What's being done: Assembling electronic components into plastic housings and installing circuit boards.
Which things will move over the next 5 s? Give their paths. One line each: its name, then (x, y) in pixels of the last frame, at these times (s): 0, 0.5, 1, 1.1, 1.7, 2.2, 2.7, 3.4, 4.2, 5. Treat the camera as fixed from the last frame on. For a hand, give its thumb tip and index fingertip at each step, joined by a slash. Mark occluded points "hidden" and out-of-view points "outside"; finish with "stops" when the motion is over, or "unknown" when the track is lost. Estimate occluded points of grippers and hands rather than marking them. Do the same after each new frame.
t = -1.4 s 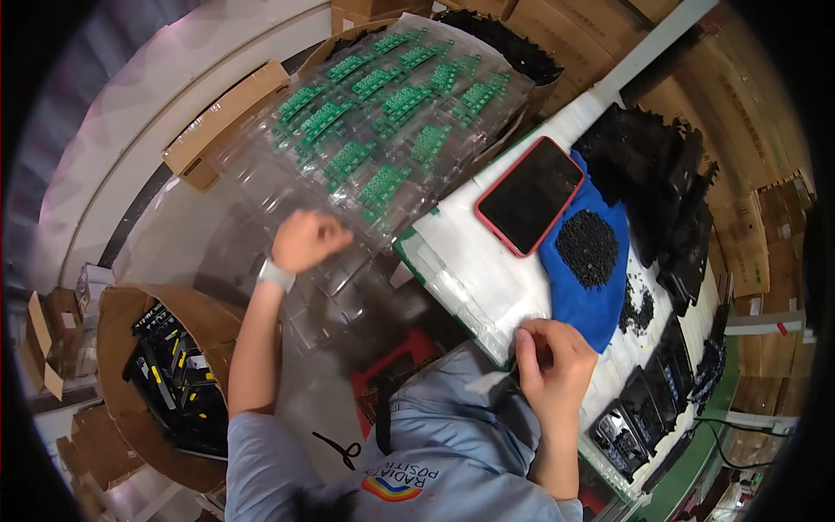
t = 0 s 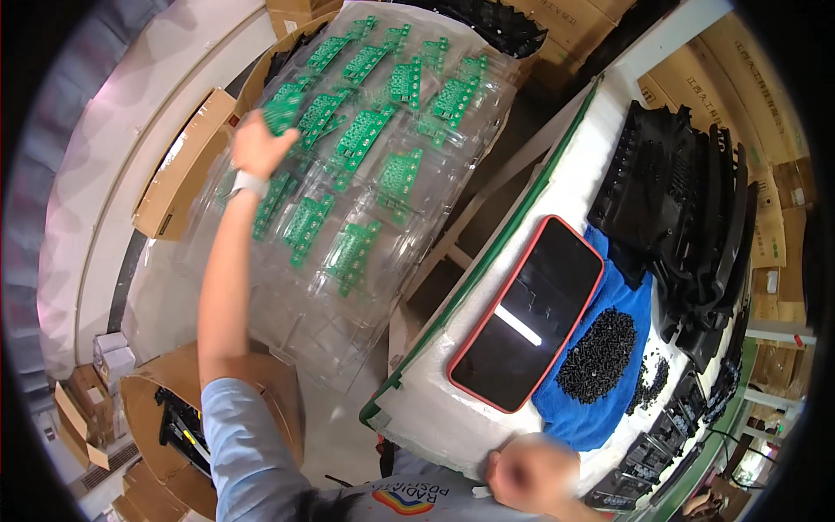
green circuit board: hidden hidden hidden hidden (589, 211) (646, 504) (696, 457) (668, 422) (691, 446) (691, 446)
green circuit board: hidden hidden hidden hidden (543, 135) (653, 468) (662, 432) (649, 411) (667, 431) (674, 450)
green circuit board: (363, 134) (381, 128) (325, 100) (329, 100) (747, 339) outside (717, 467) (722, 434) (722, 458) (712, 473)
green circuit board: (283, 107) (382, 120) (316, 100) (320, 100) (587, 68) (685, 505) (712, 449) (705, 415) (713, 448) (683, 440)
left hand: (293, 130)/(265, 121) (380, 144)/(359, 124) (329, 120)/(301, 96) (328, 120)/(300, 100) (633, 164)/(591, 125) (662, 489)/(656, 468) (692, 434)/(675, 423) (690, 420)/(665, 397) (699, 433)/(683, 416) (698, 428)/(692, 389)
right hand: (496, 452)/(507, 461) (493, 452)/(504, 459) (492, 452)/(505, 456) (492, 451)/(501, 456) (502, 447)/(512, 449) (631, 512)/(643, 518) (688, 472)/(700, 471) (660, 442)/(675, 432) (684, 443)/(699, 438) (685, 455)/(690, 442)

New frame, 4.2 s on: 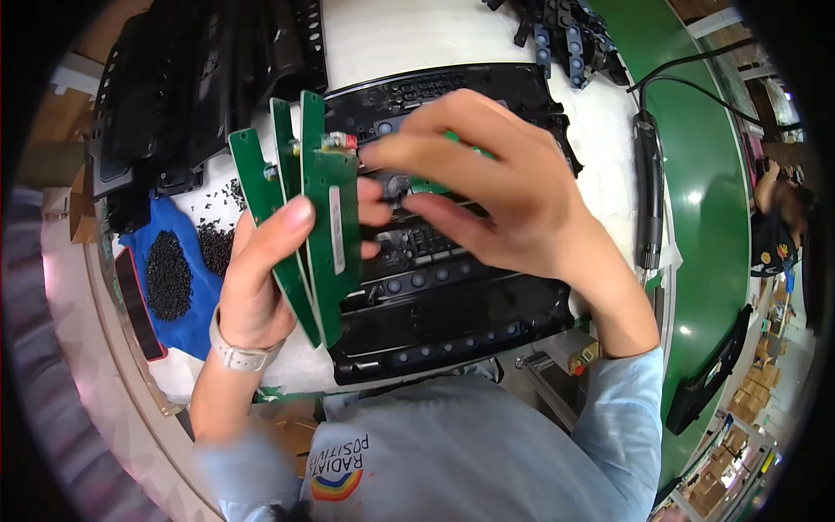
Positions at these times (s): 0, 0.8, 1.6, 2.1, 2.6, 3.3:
green circuit board: (331, 219) (445, 206) (447, 252) (382, 315) stops
green circuit board: (290, 183) (236, 213) (275, 235) (294, 245) (310, 304) (255, 271)
green circuit board: (264, 202) (227, 255) (241, 257) (239, 245) (317, 358) (251, 303)
left hand: (295, 188)/(352, 165) (235, 214)/(254, 162) (277, 234)/(280, 170) (213, 224)/(318, 163) (227, 229)/(337, 200) (177, 316)/(265, 171)
right hand: (419, 186)/(395, 158) (489, 189)/(464, 161) (471, 233)/(463, 216) (430, 243)/(392, 236) (343, 280)/(282, 290) (291, 311)/(297, 246)

